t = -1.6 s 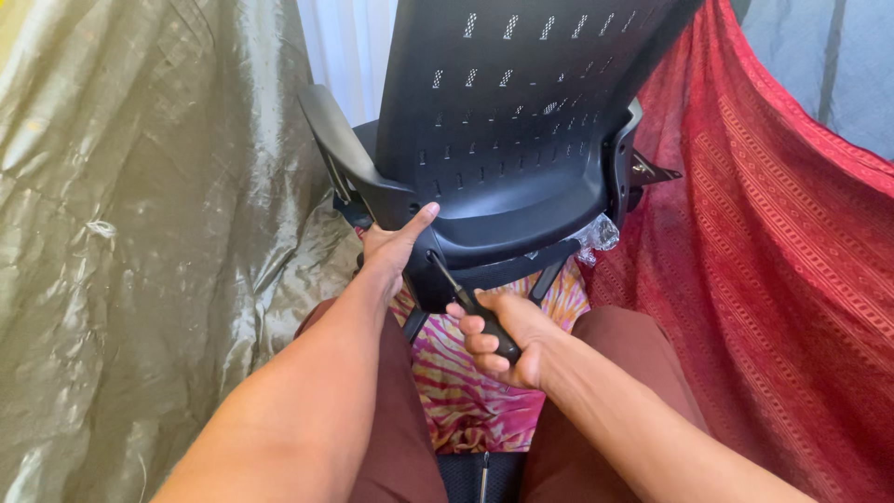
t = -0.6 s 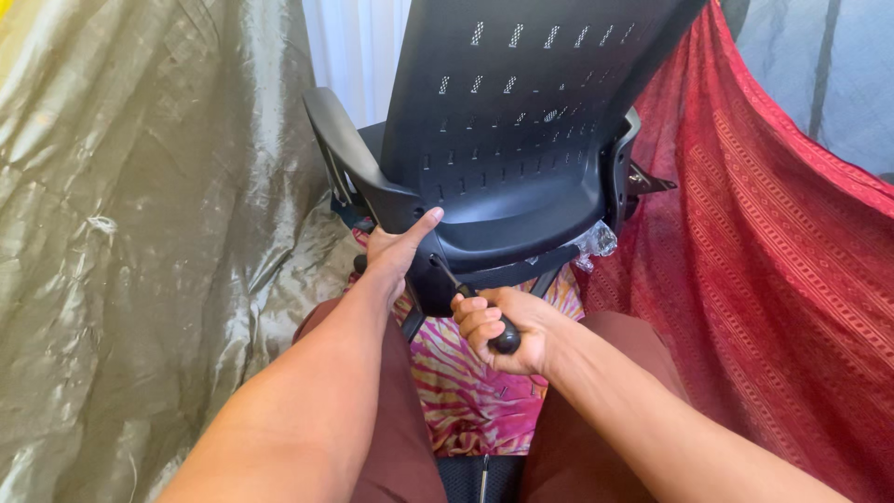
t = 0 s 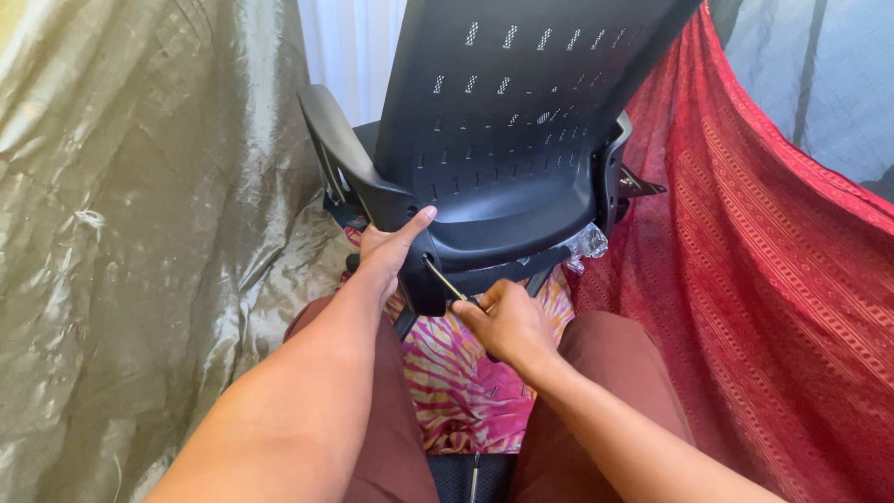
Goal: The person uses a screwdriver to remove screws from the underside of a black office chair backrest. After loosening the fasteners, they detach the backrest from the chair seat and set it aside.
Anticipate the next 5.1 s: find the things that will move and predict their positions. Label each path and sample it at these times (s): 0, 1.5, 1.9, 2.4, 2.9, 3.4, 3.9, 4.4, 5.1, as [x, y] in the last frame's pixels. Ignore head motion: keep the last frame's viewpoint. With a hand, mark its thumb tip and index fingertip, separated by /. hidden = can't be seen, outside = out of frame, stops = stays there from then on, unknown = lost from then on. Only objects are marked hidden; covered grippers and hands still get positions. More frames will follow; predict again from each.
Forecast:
right hand: [454, 304]/[491, 308] [469, 309]/[452, 316] [467, 307]/[451, 313] [461, 291]/[473, 313] [459, 294]/[445, 326] [470, 294]/[442, 312] [473, 295]/[446, 300] [451, 300]/[478, 296] [468, 286]/[451, 295]

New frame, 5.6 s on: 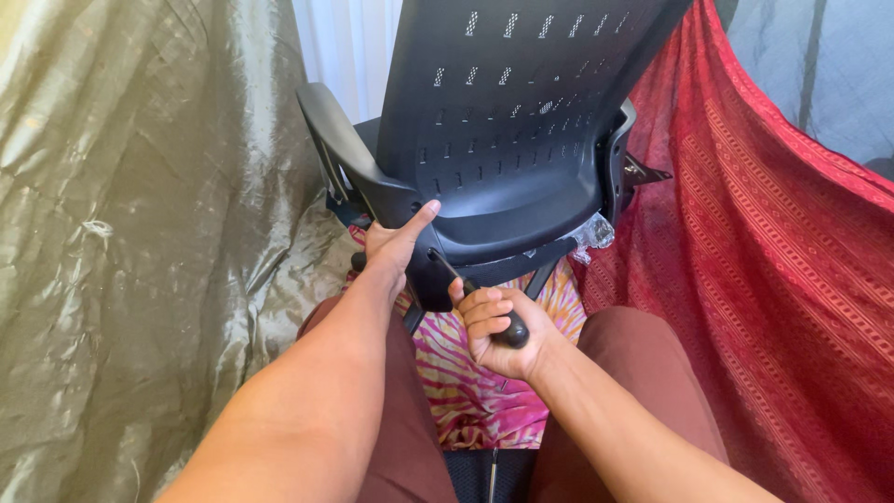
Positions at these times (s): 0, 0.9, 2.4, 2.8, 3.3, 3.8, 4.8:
right hand: [476, 296]/[465, 283] [473, 296]/[464, 285] [478, 317]/[486, 318] [474, 315]/[483, 305] [474, 300]/[466, 316] [484, 296]/[460, 300] [486, 298]/[475, 298]

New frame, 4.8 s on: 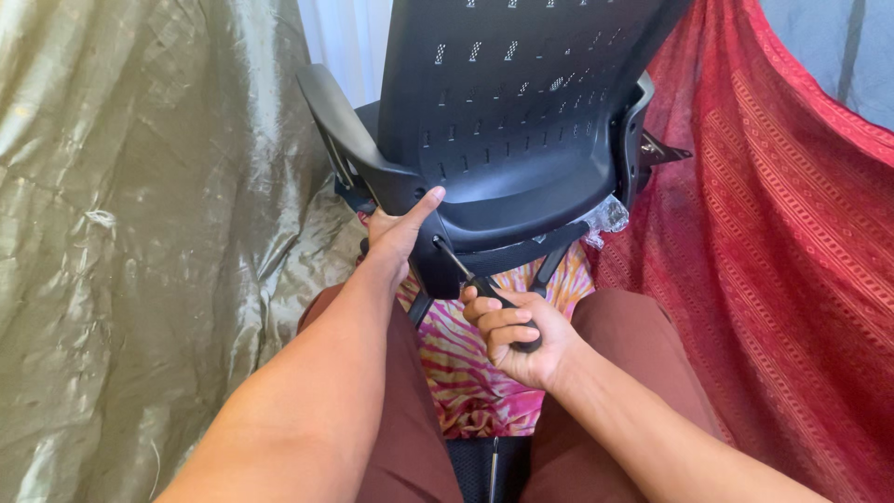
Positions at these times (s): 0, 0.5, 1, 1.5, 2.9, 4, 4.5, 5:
right hand: [489, 291]/[478, 291] [489, 288]/[477, 289] [471, 286]/[499, 284] [478, 309]/[500, 297] [473, 308]/[485, 309] [482, 286]/[464, 312] stops

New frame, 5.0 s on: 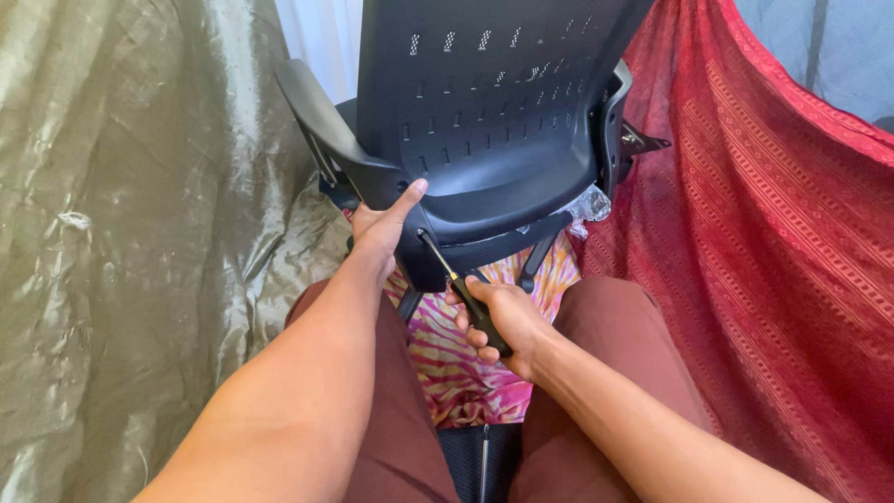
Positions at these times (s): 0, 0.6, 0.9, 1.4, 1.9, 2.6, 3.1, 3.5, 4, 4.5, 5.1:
black-handled screwdriver: [464, 293] [473, 283] [466, 286] [466, 290] [464, 291] [474, 279] [477, 267] [472, 285] [466, 276] [468, 273] [473, 271]
right hand: [473, 280]/[454, 303] [455, 286]/[479, 283] [467, 284]/[468, 309] [460, 273]/[460, 299] [454, 283]/[461, 314] [466, 259]/[465, 283] [468, 274]/[493, 281] [461, 266]/[467, 293] [464, 292]/[487, 290] [461, 282]/[473, 298] [470, 281]/[477, 266]

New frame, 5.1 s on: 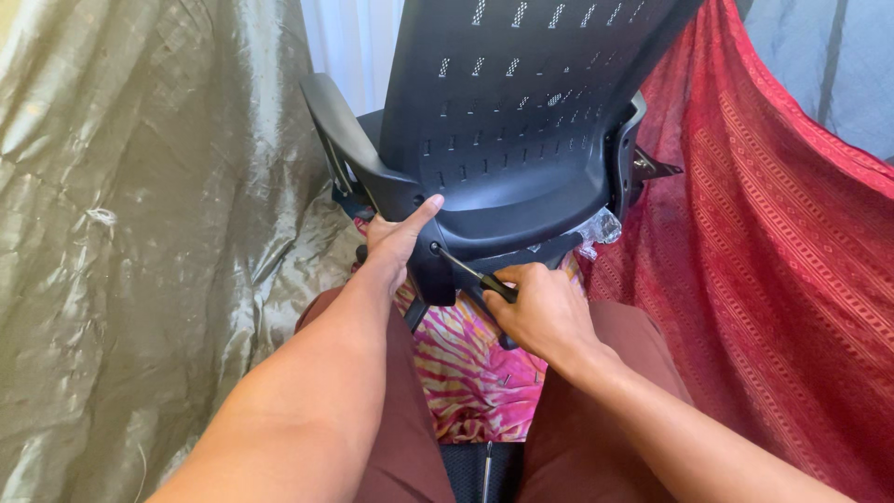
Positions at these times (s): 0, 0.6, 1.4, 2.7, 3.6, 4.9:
black-handled screwdriver: [492, 284] [489, 286] [487, 287] [487, 300] [478, 295] [483, 305]
right hand: [488, 294]/[495, 279] [482, 293]/[490, 284] [484, 296]/[498, 296] [488, 297]/[470, 307] [485, 273]/[483, 308] [488, 282]/[473, 318]

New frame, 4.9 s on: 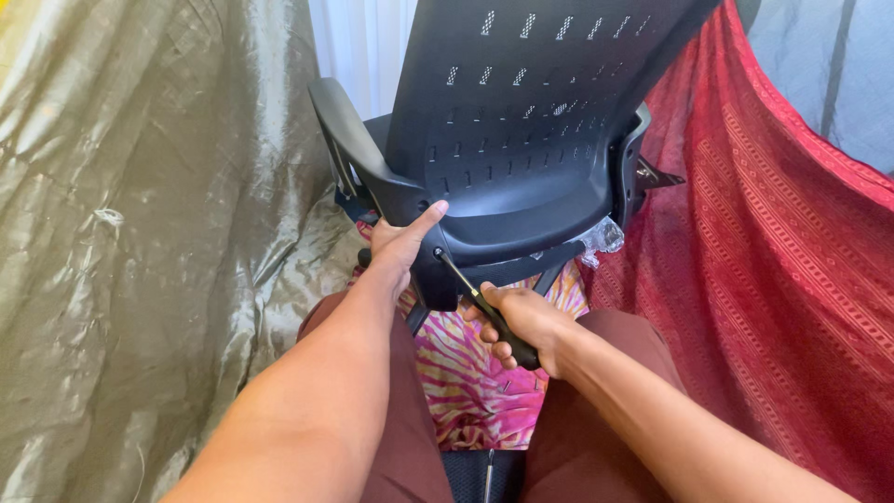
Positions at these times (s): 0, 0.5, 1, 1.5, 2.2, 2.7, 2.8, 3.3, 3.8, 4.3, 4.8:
right hand: [490, 285]/[475, 320] [491, 281]/[470, 316] [480, 272]/[470, 312] [473, 293]/[479, 325] [483, 304]/[486, 328] [479, 297]/[479, 313] [473, 302]/[486, 338] [475, 304]/[472, 332] [472, 299]/[484, 316] [469, 309]/[499, 309] [472, 295]/[484, 327]

